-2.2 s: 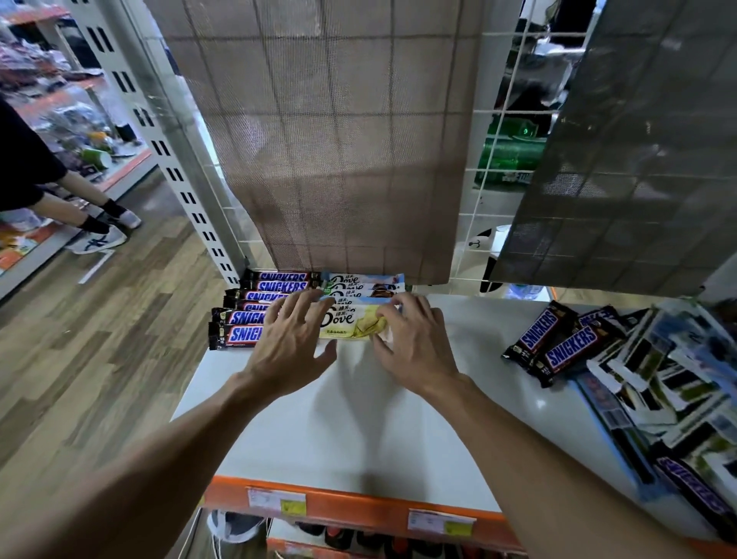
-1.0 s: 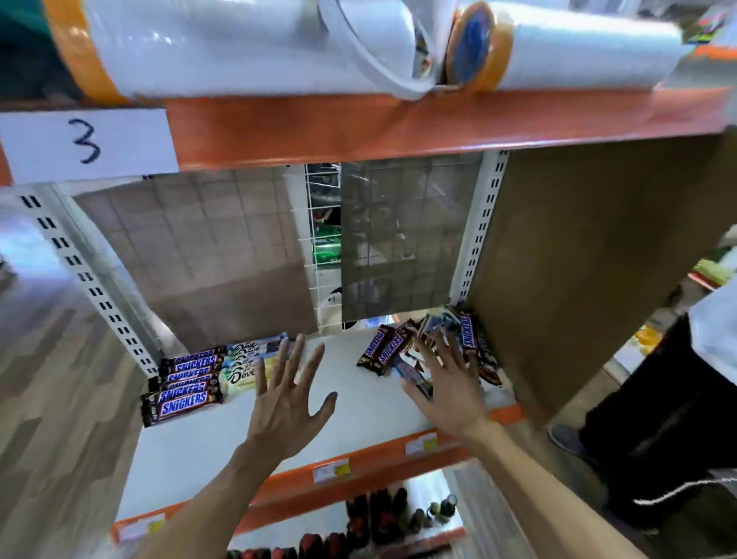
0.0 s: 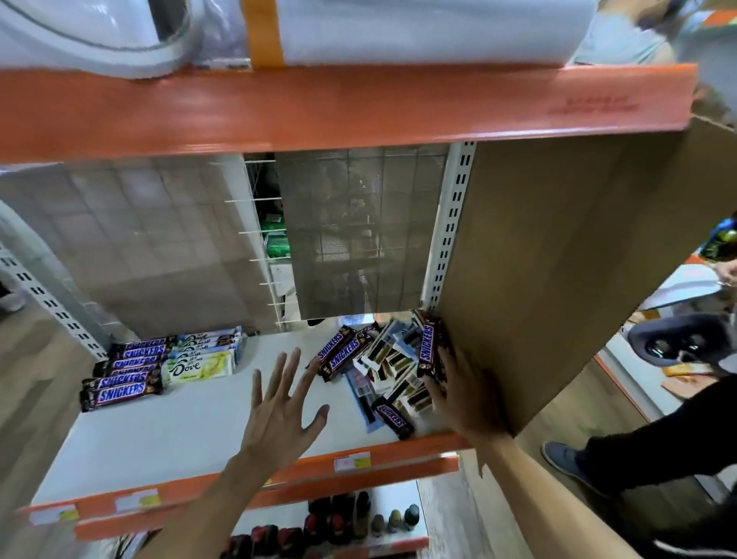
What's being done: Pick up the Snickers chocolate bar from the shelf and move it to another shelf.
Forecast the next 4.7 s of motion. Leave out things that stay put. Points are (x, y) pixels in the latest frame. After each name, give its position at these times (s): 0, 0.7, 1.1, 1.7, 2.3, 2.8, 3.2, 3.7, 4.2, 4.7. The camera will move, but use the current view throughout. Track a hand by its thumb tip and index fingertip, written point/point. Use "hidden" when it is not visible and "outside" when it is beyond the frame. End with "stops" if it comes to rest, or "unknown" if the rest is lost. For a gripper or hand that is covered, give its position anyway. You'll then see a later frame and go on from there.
Snickers bar: hidden hidden hidden (410, 349) (338, 402) (265, 423) (256, 425) (256, 423) (249, 425) (251, 429)
Snickers bar: (427, 345) (427, 345) (431, 349) (438, 357) (396, 374) (336, 414) (325, 414) stops
left hand: (324, 405)/(313, 359) (397, 400)/(395, 357) unknown

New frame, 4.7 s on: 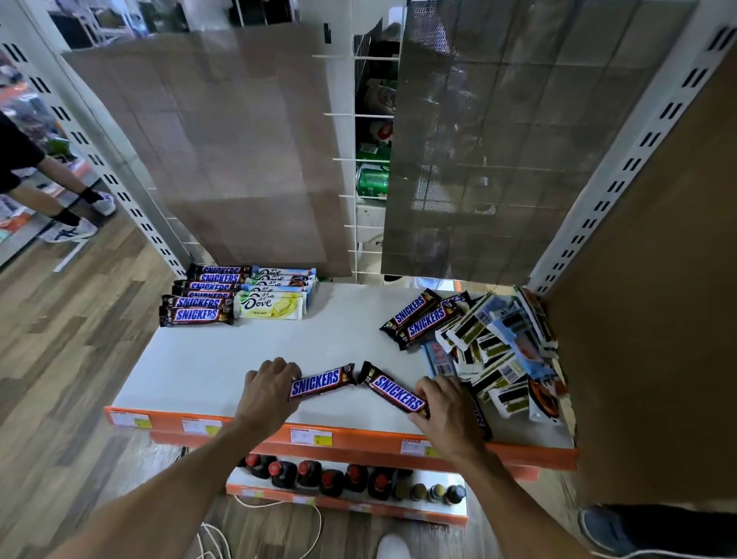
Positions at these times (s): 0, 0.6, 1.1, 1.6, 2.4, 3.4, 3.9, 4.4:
Snickers bar: (317, 383) (304, 388) (251, 374) (204, 348) (206, 324) (192, 321) stops
Snickers bar: (396, 392) (388, 389) (341, 391) (249, 369) (201, 338) (181, 333) (192, 334) (192, 334)
left hand: (297, 409)/(294, 386) (282, 422)/(281, 399) (221, 399)/(225, 375) (176, 366)/(177, 345) (176, 332)/(170, 323) (163, 348)/(165, 312) (191, 350)/(186, 312) (303, 344)/(297, 298)
right hand: (407, 422)/(419, 400) (405, 415)/(407, 390) (361, 413)/(361, 387) (274, 378)/(272, 359) (227, 346)/(225, 327) (206, 340)/(207, 322) (230, 339)/(241, 308) (350, 340)/(368, 301)

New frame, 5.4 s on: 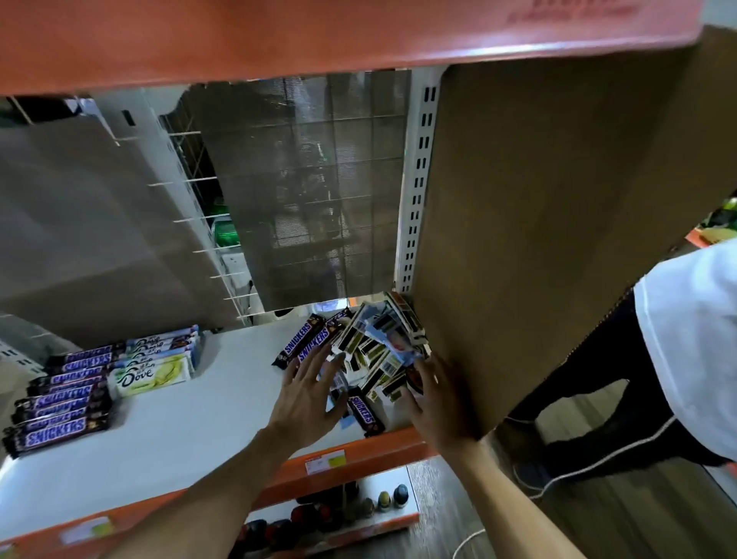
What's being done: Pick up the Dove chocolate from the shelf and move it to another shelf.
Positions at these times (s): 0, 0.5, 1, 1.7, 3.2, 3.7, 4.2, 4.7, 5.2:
white and brown Dove bar: (394, 387) (394, 387) (398, 382) (351, 395) (208, 426) (214, 434) (237, 423) (227, 432) (229, 438)
white and brown Dove bar: (415, 379) (415, 379) (415, 378) (401, 393) (282, 412) (303, 409) (306, 408) (313, 409) (311, 412)
left hand: (347, 393)/(340, 355) (394, 412)/(387, 378) (395, 419)/(387, 382) (317, 428)/(323, 390) (171, 477)/(175, 443) (191, 437)/(201, 435) (209, 452)/(213, 426) (191, 454)/(212, 412) (216, 468)/(229, 429)
right hand: (403, 386)/(415, 361) (400, 407)/(420, 381) (403, 407)/(426, 375) (384, 410)/(413, 389) (289, 433)/(296, 410) (316, 429)/(320, 406) (309, 419)/(311, 378) (317, 421)/(334, 375) (314, 430)/(324, 409)

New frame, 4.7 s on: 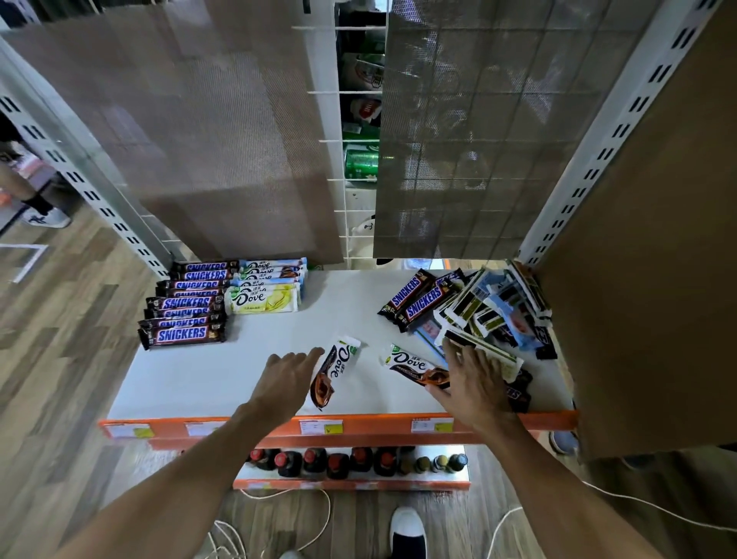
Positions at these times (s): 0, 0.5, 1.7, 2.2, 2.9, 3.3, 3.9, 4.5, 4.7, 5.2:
white and brown Dove bar: (333, 371) (332, 377) (310, 370) (292, 344) (272, 314) (269, 306) (263, 303) stops
white and brown Dove bar: (417, 368) (416, 371) (391, 365) (377, 360) (298, 339) (277, 324) (260, 315) stops
left hand: (301, 384)/(323, 349) (320, 403)/(335, 369) (281, 406)/(279, 372) (260, 366)/(259, 342) (238, 331)/(243, 306) (234, 324)/(234, 306) (232, 331)/(238, 303) (227, 325)/(225, 301) (245, 326)/(237, 292) (319, 335)/(306, 280)
right hand: (427, 382)/(449, 340) (424, 391)/(434, 371) (414, 401)/(420, 371) (395, 386)/(398, 361) (323, 351)/(320, 332) (302, 335)/(300, 317) (283, 326)/(278, 304) (274, 323)/(277, 309) (286, 319)/(293, 295) (372, 328)/(387, 283)

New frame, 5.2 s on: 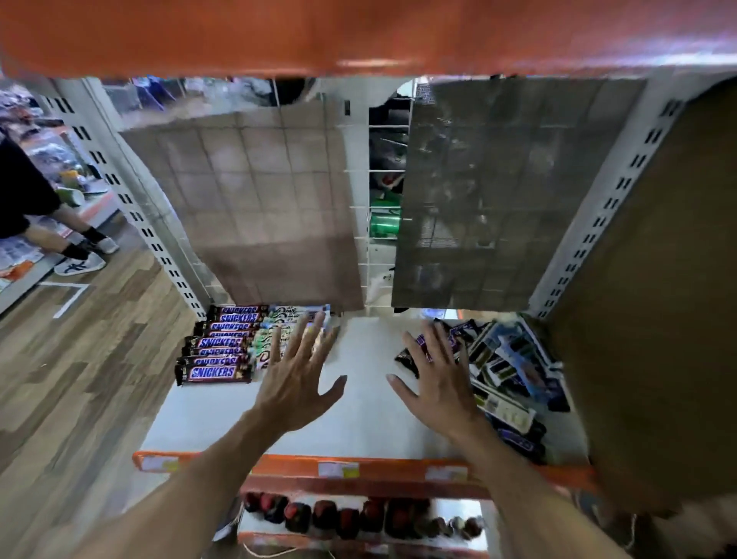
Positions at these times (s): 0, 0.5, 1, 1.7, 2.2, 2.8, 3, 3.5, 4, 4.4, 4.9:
yellow Dove chocolate bar: (502, 408) (502, 408) (502, 408) (498, 411) (474, 410) (406, 418) (382, 423) (360, 427) (358, 411) (357, 410) (371, 421)
blue and pink Dove bar: (522, 370) (522, 370) (522, 370) (523, 367) (518, 369) (453, 411) (430, 418) (419, 422) (438, 422) stops
left hand: (344, 376)/(334, 325) (441, 382)/(431, 328) (492, 414)/(488, 358) (459, 439)/(479, 396) (453, 415)/(450, 400) (380, 430)/(373, 429) (348, 443)/(353, 430) (342, 434)/(347, 409) (339, 416)/(348, 395) (351, 427)/(348, 397) (340, 443)/(377, 402)
right hand: (392, 372)/(407, 330) (487, 383)/(504, 341) (550, 410)/(569, 367) (528, 399)/(539, 383) (520, 396)/(535, 383) (479, 451)/(485, 425) (462, 458)/(461, 424) (438, 441)/(444, 424) (460, 442)/(464, 417) (461, 439)/(466, 418) (456, 440)/(459, 412)

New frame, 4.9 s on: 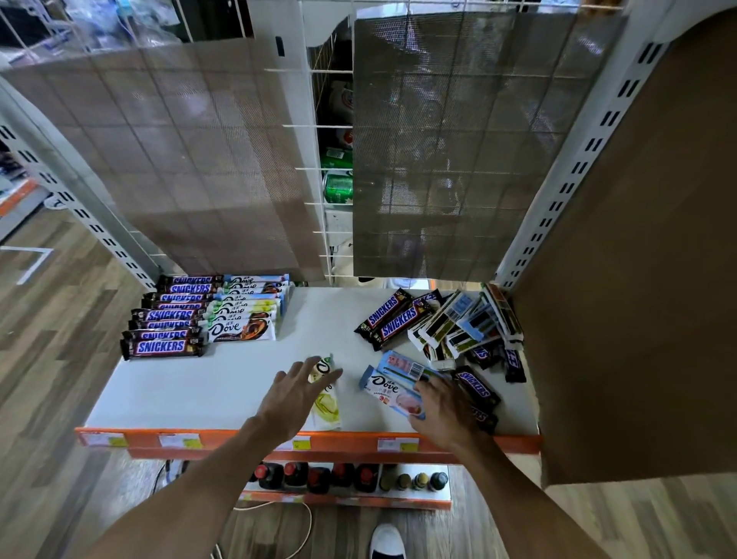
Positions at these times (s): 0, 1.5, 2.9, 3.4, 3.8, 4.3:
yellow Dove chocolate bar: (325, 393) (310, 398) (246, 338) (239, 331) (233, 330) (232, 330)
blue and pink Dove bar: (393, 393) (383, 390) (259, 363) (240, 348) (230, 344) (227, 343)
left hand: (292, 415)/(331, 375) (287, 422)/(293, 391) (227, 349)/(224, 337) (202, 345)/(216, 326) (201, 361)/(201, 318) (198, 356)/(196, 326)
right hand: (408, 411)/(414, 384) (404, 430)/(414, 394) (287, 375)/(287, 353) (261, 358)/(266, 338) (254, 352)/(258, 331) (252, 353)/(258, 339)

